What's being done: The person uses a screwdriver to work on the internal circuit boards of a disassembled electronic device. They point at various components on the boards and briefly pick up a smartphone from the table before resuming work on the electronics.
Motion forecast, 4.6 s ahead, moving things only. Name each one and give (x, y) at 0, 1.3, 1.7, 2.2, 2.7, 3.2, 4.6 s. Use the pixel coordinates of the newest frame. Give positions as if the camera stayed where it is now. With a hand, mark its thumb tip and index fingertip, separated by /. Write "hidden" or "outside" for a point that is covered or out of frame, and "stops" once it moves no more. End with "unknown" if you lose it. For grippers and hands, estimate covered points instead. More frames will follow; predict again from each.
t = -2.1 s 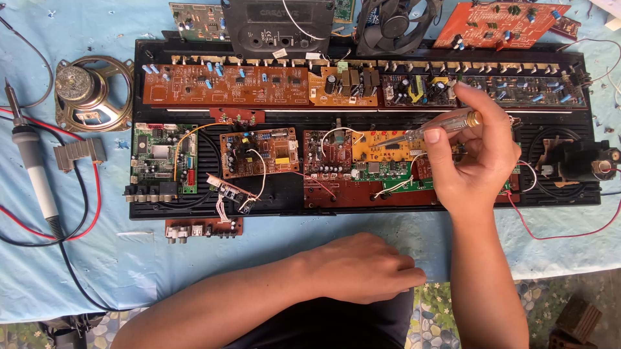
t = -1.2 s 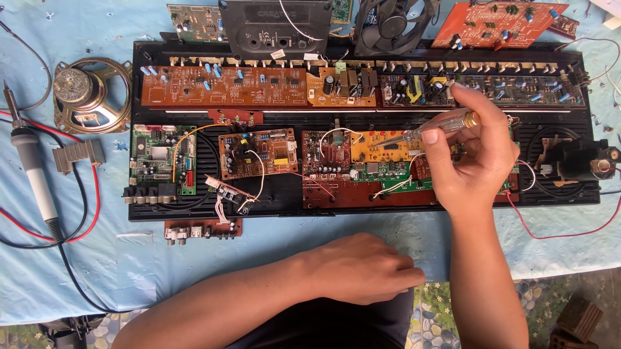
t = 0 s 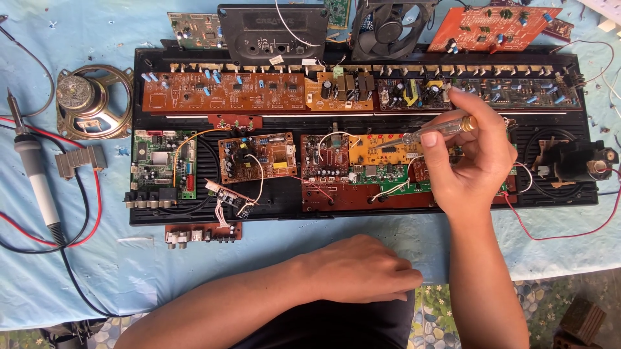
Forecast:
left hand: (403, 294)/(396, 281) (413, 309)/(386, 286) (400, 280)/(391, 281) (407, 293)/(393, 281) (409, 282)/(397, 278) (397, 278)/(394, 284) (416, 303)/(395, 292)

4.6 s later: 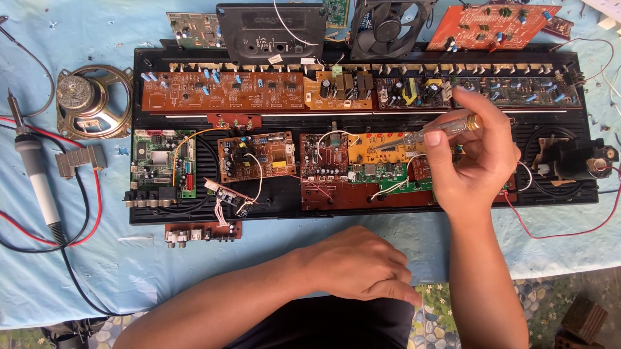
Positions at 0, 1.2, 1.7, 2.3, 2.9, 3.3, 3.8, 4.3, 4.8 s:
left hand: (415, 302)/(395, 290) (414, 280)/(445, 253) (416, 300)/(425, 288) (418, 295)/(415, 284) (418, 286)/(440, 255) (417, 285)/(440, 253) (417, 282)/(441, 251) (419, 284)/(439, 255) (418, 284)/(439, 256)
right hand: (434, 129)/(458, 96) (431, 129)/(453, 99) (424, 129)/(446, 100) stops

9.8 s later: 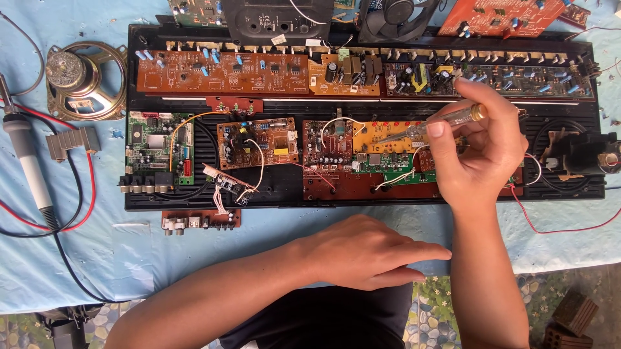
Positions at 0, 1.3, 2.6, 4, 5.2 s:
clear-handled tester screwdriver: (431, 126) (430, 128) (440, 132) (438, 135) (445, 134)
right hand: (436, 119)/(461, 88) (435, 121)/(460, 90) (449, 123)/(476, 92) (450, 125)/(474, 95) (454, 124)/(479, 93)

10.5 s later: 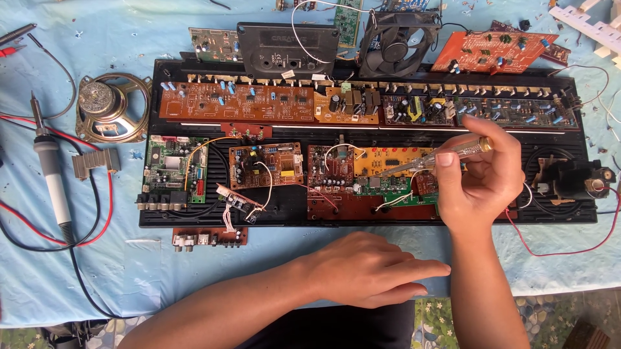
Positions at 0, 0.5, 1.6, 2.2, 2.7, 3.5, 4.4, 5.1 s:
clear-handled tester screwdriver: (438, 158) (422, 152) stops
right hand: (446, 148)/(468, 123) (429, 147)/(450, 121) stops

